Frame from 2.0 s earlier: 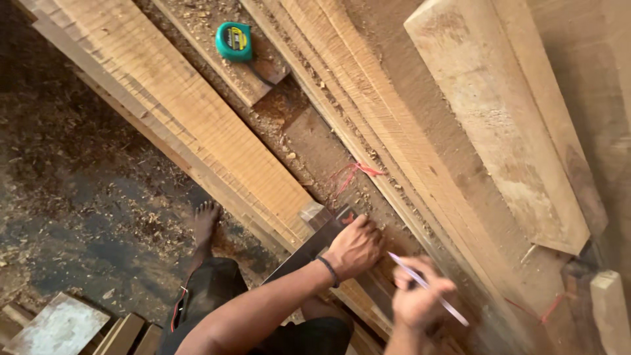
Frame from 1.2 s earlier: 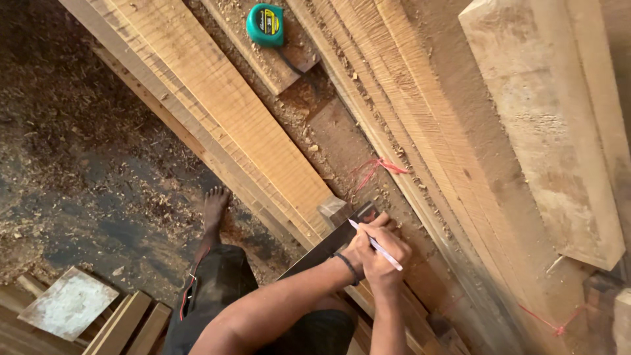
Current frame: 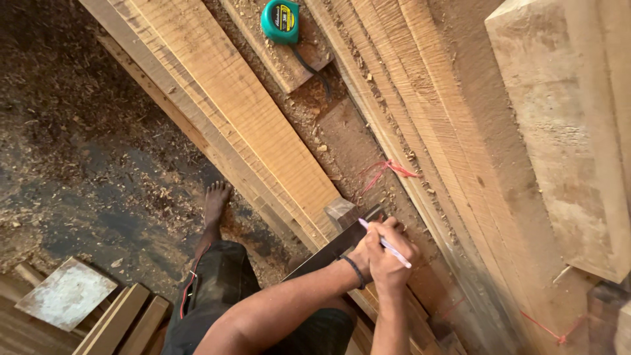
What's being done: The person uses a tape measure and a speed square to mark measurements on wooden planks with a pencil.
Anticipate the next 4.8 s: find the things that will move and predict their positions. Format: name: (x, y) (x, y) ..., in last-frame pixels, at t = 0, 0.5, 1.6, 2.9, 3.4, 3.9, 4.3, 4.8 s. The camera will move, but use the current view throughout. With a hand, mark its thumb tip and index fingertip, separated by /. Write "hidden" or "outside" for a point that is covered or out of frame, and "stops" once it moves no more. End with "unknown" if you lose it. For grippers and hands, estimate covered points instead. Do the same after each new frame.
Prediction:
pale purple pencil: (385, 244) (385, 243) (386, 243) (437, 256) outside (428, 335) (406, 235) (398, 216)
metal try square: (333, 248) (335, 247) (336, 247) (342, 243) (357, 269) (243, 203) (226, 237) (202, 230)
dark wooden block: (373, 254) (373, 254) (373, 254) (373, 254) (373, 254) (362, 253) (348, 164) (345, 148)
left hand: (398, 243)/(396, 243) (402, 253)/(404, 247) (405, 248)/(405, 242) (401, 257)/(399, 252) (419, 237)/(413, 242) (255, 171)/(248, 171) (268, 198)/(259, 196) (252, 187)/(243, 185)
right hand: (373, 228)/(377, 222) (371, 228)/(375, 224) (373, 229)/(376, 225) (438, 244)/(434, 227) outside/(452, 353) (397, 319)/(430, 314) (379, 227)/(406, 219) (370, 214)/(398, 198)

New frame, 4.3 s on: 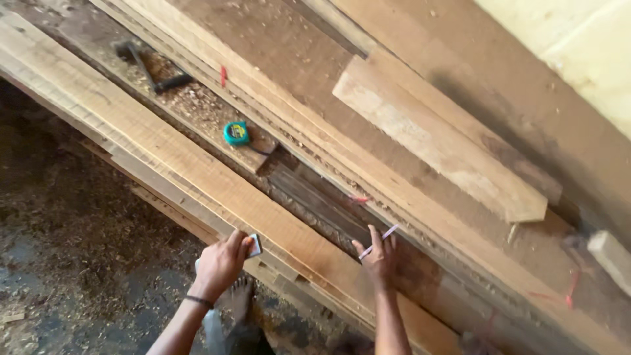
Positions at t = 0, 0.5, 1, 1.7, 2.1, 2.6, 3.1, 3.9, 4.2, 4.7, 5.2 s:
pale purple pencil: (379, 242) (369, 230) (356, 243) (237, 13) (248, 146) (241, 137) (372, 277) (404, 305) (414, 332) hidden hidden
metal try square: (219, 276) (185, 273) (102, 292) outside (86, 287) (69, 271) (164, 183) (287, 158) (420, 219) stops
teal tape measure: (236, 133) (236, 133) (236, 133) (236, 133) (236, 133) (249, 148) (362, 277) (383, 292) (399, 312) (351, 336) outside
dark wooden block: (325, 209) (321, 198) (308, 203) (237, 19) (252, 13) stops
pale wooden block: (439, 143) (439, 143) (439, 143) (439, 143) (439, 143) (439, 143) (439, 143) (439, 143) (439, 143) (427, 129) (412, 119)
left hand: (248, 240)/(242, 242) (235, 238)/(230, 240) (119, 292)/(118, 297) outside (161, 263)/(161, 276) (180, 246)/(178, 256) (276, 188)/(262, 187) (312, 180)/(314, 172) (346, 182)/(346, 166) (444, 153)/(479, 91) (438, 155)/(461, 95)
right hand: (355, 243)/(373, 228) (347, 237)/(362, 215) (320, 250)/(346, 221) (207, 29)/outside (228, 160)/(233, 136) (227, 161)/(230, 133) (339, 266)/(354, 247) (376, 291)/(404, 280) (400, 313)/(418, 303) (361, 343)/(370, 324) outside

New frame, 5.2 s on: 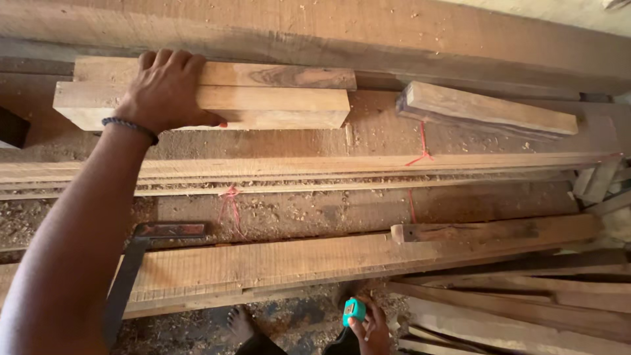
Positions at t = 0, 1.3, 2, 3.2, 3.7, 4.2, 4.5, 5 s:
pale purple pencil: hidden (374, 336) (395, 292) (356, 309) (356, 322) (380, 277) (372, 259) (375, 252)
teal tape measure: (354, 313) (359, 315) (369, 278) (311, 312) (324, 344) (307, 285) (314, 243) (302, 242)
pale wooden block: (202, 106) (260, 239) (259, 256) stops
left hand: (228, 127)/(201, 60) (263, 251)/(254, 220) (264, 268)/(261, 238) (323, 334)/(317, 296) (322, 345)/(331, 321) (313, 294)/(310, 279) (323, 252)/(316, 244) (313, 249)/(307, 243)
right hand: (350, 316)/(361, 295) (355, 325)/(366, 303) (363, 296)/(379, 271) (329, 335)/(337, 288) (336, 338)/(338, 323) (360, 281)/(362, 279) (353, 249)/(359, 246) (356, 248)/(363, 242)

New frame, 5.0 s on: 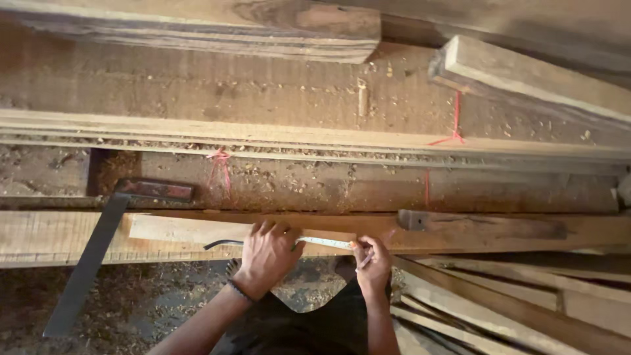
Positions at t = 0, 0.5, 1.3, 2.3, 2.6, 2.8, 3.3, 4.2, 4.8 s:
pale purple pencil: (373, 253) (377, 249) (372, 242) (370, 238) (368, 238) (369, 241) (370, 237) (385, 250) (393, 258)
teal tape measure: (286, 243) (291, 240) (260, 245) (165, 231) (124, 233) (106, 233) (112, 232) stops
left hand: (302, 243)/(297, 235) (305, 243)/(299, 235) (273, 258)/(275, 228) (177, 228)/(173, 221) (139, 229)/(134, 223) (123, 230)/(118, 223) (128, 225)/(126, 224) (123, 225)/(120, 226) (124, 227)/(119, 225)
right hand: (352, 245)/(361, 240) (354, 240)/(362, 235) (350, 237)/(357, 233) (349, 233)/(356, 229) (347, 232)/(354, 228) (348, 232)/(355, 229) (348, 231)/(356, 228) (386, 248)/(381, 225) (375, 243)/(377, 233)

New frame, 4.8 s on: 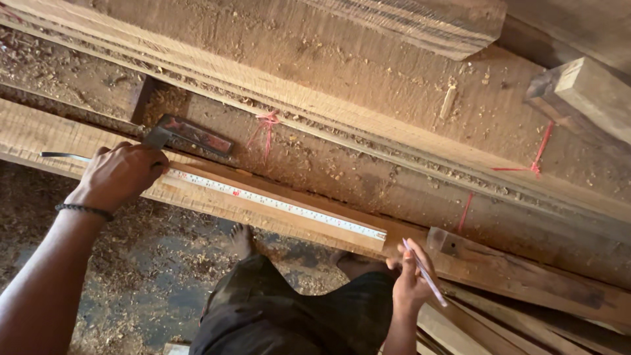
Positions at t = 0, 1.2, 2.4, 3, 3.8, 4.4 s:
pale purple pencil: (424, 272) (408, 271) (410, 268) (413, 262) stops
right hand: (408, 252)/(412, 242) (387, 248)/(390, 240) (385, 249)/(383, 244) (387, 246)/(384, 242) stops

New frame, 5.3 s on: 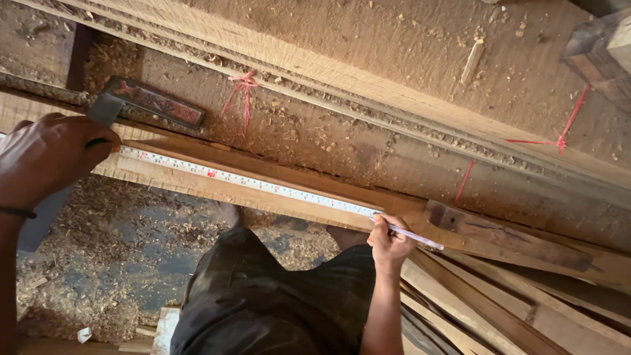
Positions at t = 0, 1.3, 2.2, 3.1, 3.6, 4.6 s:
pale purple pencil: (410, 235) (431, 248) (264, 231) (276, 213) (277, 212) (280, 211)
teal tape measure: (97, 143) (178, 163) (108, 169) (187, 171) (192, 172) (198, 167)
pale wooden block: (248, 189) (248, 189) (300, 212) (305, 206) stops
left hand: (117, 146)/(110, 142) (187, 157)/(182, 163) (120, 165)/(123, 166) (187, 172)/(186, 176) (193, 169)/(195, 174) (201, 158)/(199, 165)
right hand: (379, 218)/(376, 217) (433, 228)/(435, 219) (247, 215)/(258, 201) (257, 200)/(271, 190) (261, 187)/(269, 188) (264, 190)/(273, 187)

